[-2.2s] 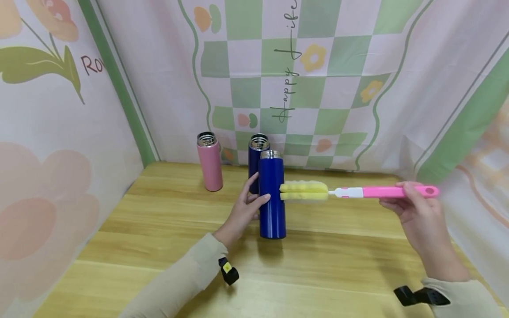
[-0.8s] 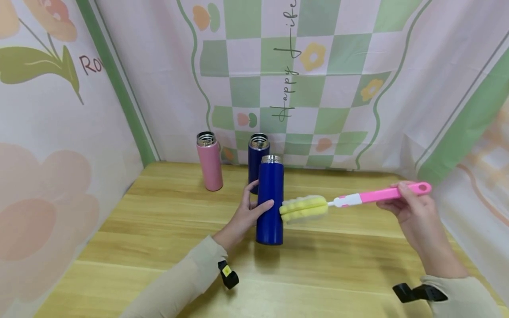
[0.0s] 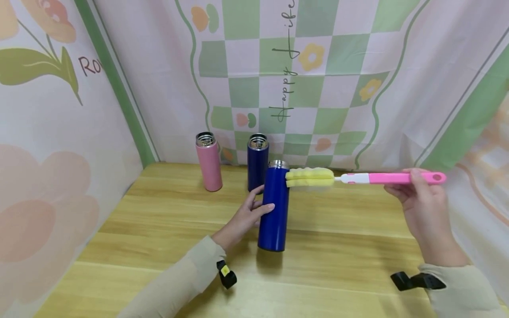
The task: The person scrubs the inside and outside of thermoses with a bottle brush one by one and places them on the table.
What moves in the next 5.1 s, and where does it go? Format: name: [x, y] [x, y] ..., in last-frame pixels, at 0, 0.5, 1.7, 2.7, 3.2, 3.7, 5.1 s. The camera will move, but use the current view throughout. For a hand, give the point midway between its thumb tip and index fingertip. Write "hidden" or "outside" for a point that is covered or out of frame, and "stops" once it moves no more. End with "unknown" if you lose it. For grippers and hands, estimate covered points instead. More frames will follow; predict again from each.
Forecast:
blue thermos: [274, 206] [272, 206] [267, 201] [265, 200] [265, 202] stops
bottle brush with pink handle and yellow sponge: [364, 178] [363, 177] [351, 200] [347, 215] [348, 210] [352, 197] [350, 186]
left hand: [279, 193] [276, 191] [274, 186] [269, 184] [274, 187] [276, 192] [273, 189]
right hand: [417, 173] [415, 176] [401, 190] [391, 199] [394, 195] [399, 184] [397, 183]

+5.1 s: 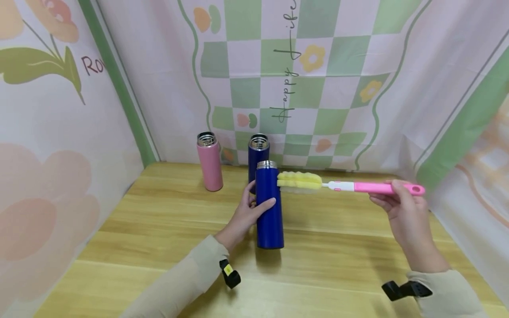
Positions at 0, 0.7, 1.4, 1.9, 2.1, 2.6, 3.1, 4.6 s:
bottle brush with pink handle and yellow sponge: [350, 186] [349, 202] [350, 217] [344, 212] [345, 209] [348, 194] [354, 182] [348, 197]
left hand: [274, 188] [271, 182] [265, 181] [265, 183] [268, 184] [272, 188] [275, 190] [269, 184]
right hand: [397, 183] [398, 192] [394, 198] [388, 196] [389, 193] [395, 184] [402, 178] [395, 189]

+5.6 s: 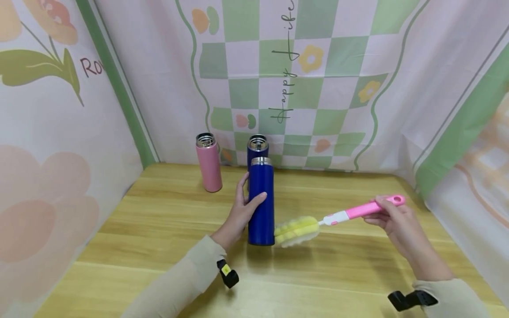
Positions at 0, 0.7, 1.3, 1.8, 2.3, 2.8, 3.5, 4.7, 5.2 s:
blue thermos: [261, 201] [263, 204] [265, 204] [263, 206] [263, 205] [261, 196] [257, 190] stops
bottle brush with pink handle and yellow sponge: [340, 216] [339, 211] [348, 192] [348, 186] [346, 187] [343, 199] [343, 217] [314, 222] [324, 221]
left hand: [265, 181] [270, 185] [271, 185] [271, 187] [270, 187] [266, 179] [259, 173] stops
right hand: [384, 201] [384, 197] [393, 188] [394, 185] [393, 186] [389, 192] [385, 203] [357, 209] [367, 206]

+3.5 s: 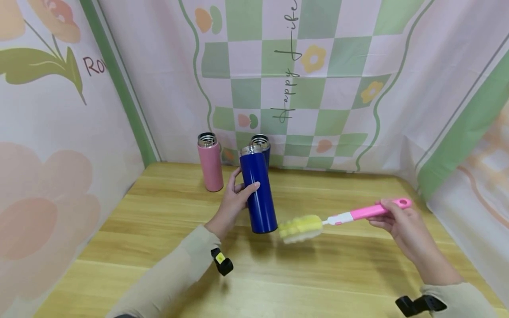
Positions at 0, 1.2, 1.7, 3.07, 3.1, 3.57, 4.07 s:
blue thermos: [258, 190] [256, 188] [256, 190] [259, 186] [259, 186] [260, 187] [269, 189]
bottle brush with pink handle and yellow sponge: [345, 217] [316, 223] [326, 221] [316, 218] [317, 218] [328, 218] [335, 226]
left hand: [260, 173] [255, 172] [257, 174] [257, 171] [257, 171] [260, 173] [274, 179]
right hand: [387, 204] [359, 210] [369, 207] [359, 203] [360, 202] [371, 203] [379, 208]

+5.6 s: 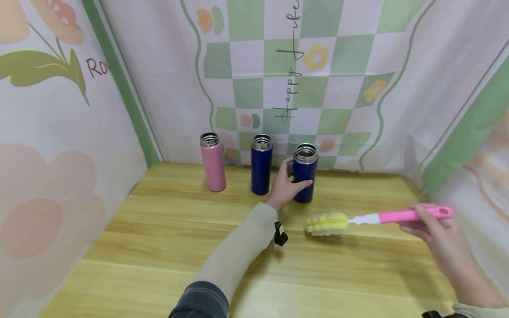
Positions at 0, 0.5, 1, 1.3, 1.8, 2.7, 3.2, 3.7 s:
bottle brush with pink handle and yellow sponge: [378, 218] [382, 213] [389, 211] [389, 210] [384, 205] [355, 221] [353, 230] [354, 234]
left hand: [314, 168] [315, 164] [317, 164] [317, 165] [312, 166] [310, 173] [305, 181] [293, 190]
right hand: [422, 210] [428, 208] [434, 206] [435, 205] [421, 205] [370, 244] [369, 258] [371, 263]

